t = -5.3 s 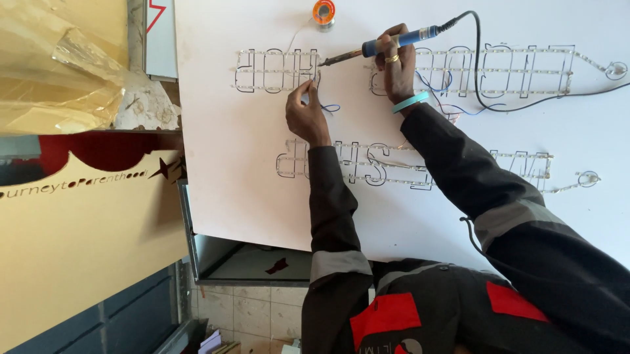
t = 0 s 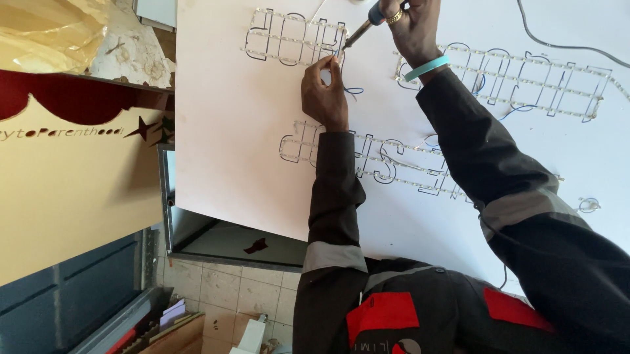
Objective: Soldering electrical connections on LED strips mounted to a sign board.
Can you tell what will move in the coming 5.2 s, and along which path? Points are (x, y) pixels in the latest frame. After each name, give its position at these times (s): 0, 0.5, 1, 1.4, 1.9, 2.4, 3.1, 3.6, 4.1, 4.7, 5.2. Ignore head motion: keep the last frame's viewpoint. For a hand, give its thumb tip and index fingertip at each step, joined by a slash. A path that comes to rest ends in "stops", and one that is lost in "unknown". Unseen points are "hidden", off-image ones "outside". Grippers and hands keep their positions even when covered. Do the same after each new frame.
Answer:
blue-handled soldering iron: hidden (414, 11) (404, 15) (409, 13) (399, 17) (400, 18) (414, 16) (444, 8) (433, 12) (420, 15) (417, 23)
short looped blue wire: (353, 90) (323, 86) (340, 75) (351, 85) (342, 87) (343, 83) (347, 88) (339, 93) (342, 89) (348, 88) (350, 87)
short dark brown wire: (342, 65) (344, 77) (347, 65) (361, 72) (361, 88) stops
left hand: (333, 60)/(329, 58) (302, 73)/(299, 73) (345, 66)/(341, 64) (359, 74)/(357, 75) (313, 71)/(313, 69) (318, 65)/(315, 67) (327, 64)/(327, 60) (321, 69)/(319, 65) (326, 63)/(323, 61) (331, 63)/(328, 59) (332, 62)/(328, 60)

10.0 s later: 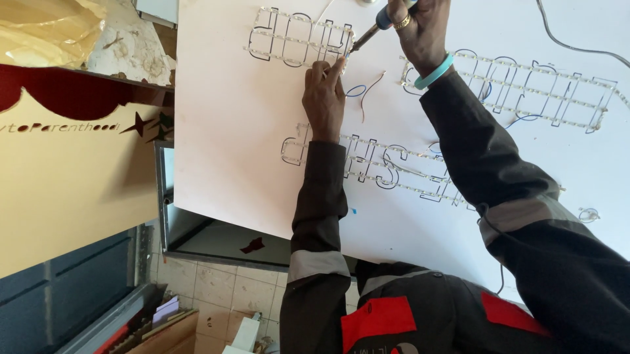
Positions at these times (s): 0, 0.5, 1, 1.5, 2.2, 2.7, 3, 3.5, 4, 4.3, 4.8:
blue-handled soldering iron: hidden (392, 15) (414, 16) (462, 10) (442, 21) (432, 25) (427, 26) (426, 27) (430, 27) (429, 26) (440, 29)
short looped blue wire: (355, 90) (355, 91) (351, 91) (360, 90) (346, 79) stops
short dark brown wire: (366, 92) (366, 92) (366, 92) (366, 92) (351, 66) hidden hidden hidden hidden hidden hidden
left hand: (337, 74)/(342, 58) (337, 74)/(342, 58) (335, 72)/(339, 57) (354, 77)/(353, 70) (352, 69)/(348, 65) stops

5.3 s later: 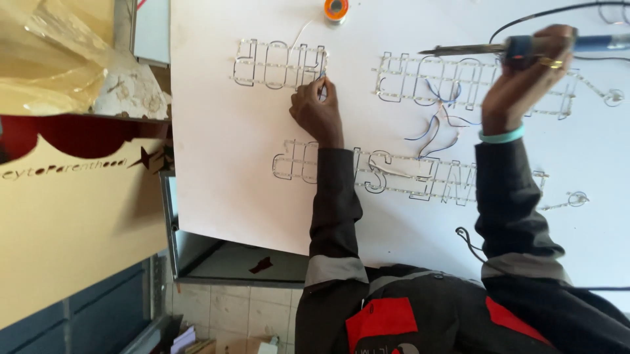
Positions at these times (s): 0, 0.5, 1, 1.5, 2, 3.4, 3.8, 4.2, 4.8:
blue-handled soldering iron: (532, 46) outside outside outside outside (585, 111) (556, 98) (554, 124) outside
orange spool of solder wire: (336, 10) (336, 10) (336, 10) (358, 47) (344, 54) stops
short looped blue wire: (322, 92) (324, 112) stops
short dark brown wire: (326, 86) (317, 98) stops
short wavy blue wire: (471, 124) (471, 124) (471, 124) (471, 124) hidden (542, 160) (516, 157) (512, 176) (512, 176)
left hand: (326, 80)/(324, 80) (296, 60)/(293, 89) (354, 68)/(341, 62) (432, 112)/(434, 102) (501, 150)/(496, 123) (498, 134)/(482, 103) (482, 151)/(473, 123) (425, 98)/(423, 87) (395, 127)/(400, 115)
right hand: (570, 34)/(541, 45) outside outside outside outside (598, 113)/(585, 95) (579, 105)/(568, 89) (582, 123)/(566, 112) outside

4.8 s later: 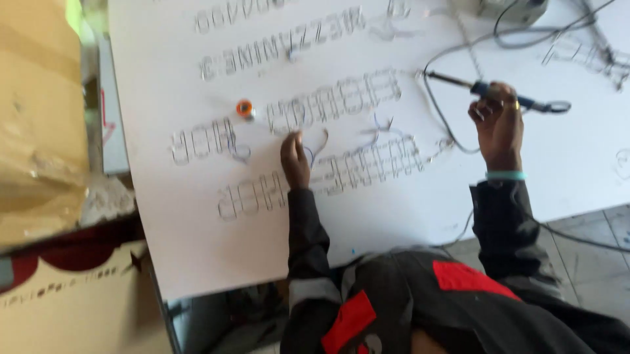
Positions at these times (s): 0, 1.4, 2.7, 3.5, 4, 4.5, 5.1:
blue-handled soldering iron: (486, 89) (433, 111) (373, 116) (308, 74) (304, 72) (304, 76) (312, 69)
orange spool of solder wire: (245, 110) (242, 104) (245, 105) (246, 101) stops
left hand: (298, 137)/(299, 128) (281, 140)/(280, 134) (276, 140)/(274, 127) (267, 131)/(268, 123) (270, 128)/(266, 126) (271, 129)/(271, 126) (266, 123)/(265, 122)
right hand: (498, 81)/(491, 81) (450, 104)/(437, 102) (383, 106)/(370, 108) (311, 60)/(305, 75) (297, 62)/(296, 73) (305, 61)/(300, 73) (315, 58)/(316, 62)

